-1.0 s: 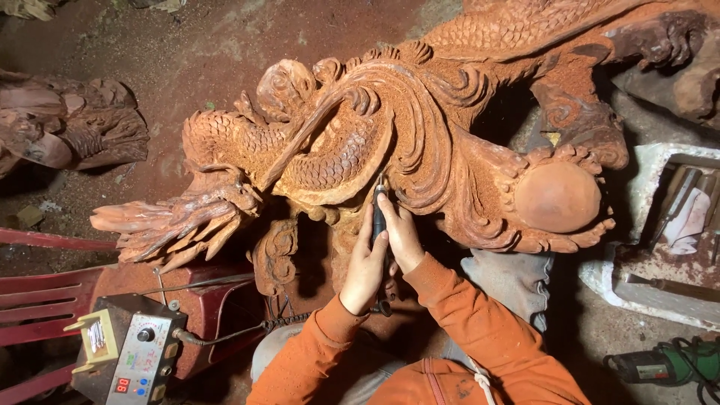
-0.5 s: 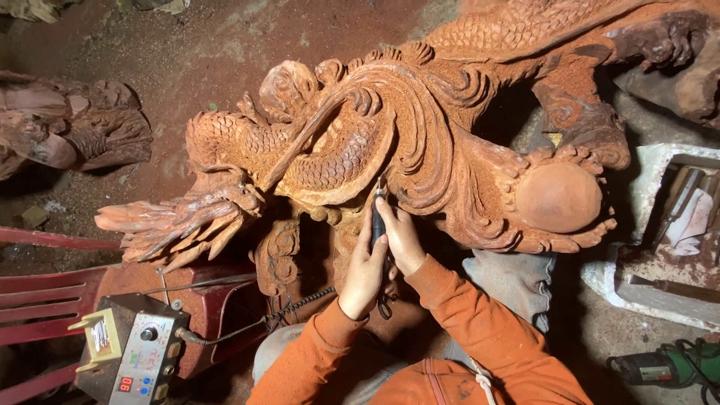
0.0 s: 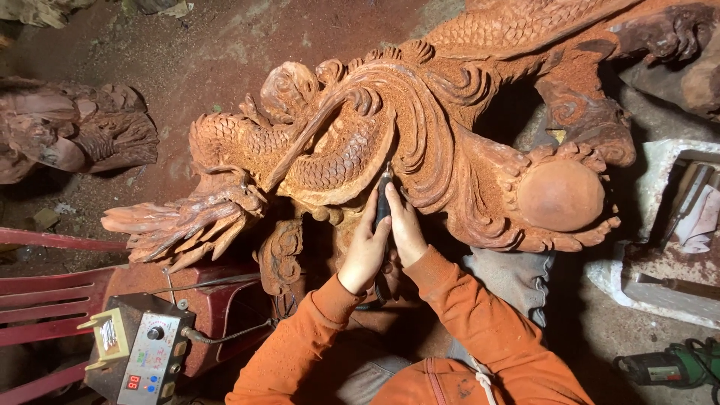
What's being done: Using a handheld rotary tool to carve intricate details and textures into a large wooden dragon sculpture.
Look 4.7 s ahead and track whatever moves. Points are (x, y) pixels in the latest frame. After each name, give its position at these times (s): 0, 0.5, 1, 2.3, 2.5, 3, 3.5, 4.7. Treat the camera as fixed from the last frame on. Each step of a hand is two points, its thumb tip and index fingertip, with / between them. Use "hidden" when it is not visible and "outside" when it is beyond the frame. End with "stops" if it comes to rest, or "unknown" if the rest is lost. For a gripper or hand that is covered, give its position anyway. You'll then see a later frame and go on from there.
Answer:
dark handheld rotary carving tool: (382, 202) (382, 203) (382, 208) (380, 206) (379, 207) (379, 211) (381, 211) (106, 347)
left hand: (385, 216)/(371, 185) (386, 219)/(374, 187) (386, 224)/(376, 192) (385, 223)/(375, 189) (382, 225)/(372, 192) (385, 227)/(374, 193) (385, 227)/(374, 195) (128, 359)/(114, 351)
right hand: (382, 179)/(374, 196) (383, 178)/(375, 195) (385, 184)/(377, 201) (383, 181)/(373, 199) (382, 182)/(372, 199) (381, 185)/(373, 203) (384, 184)/(377, 201) (340, 314)/(335, 307)

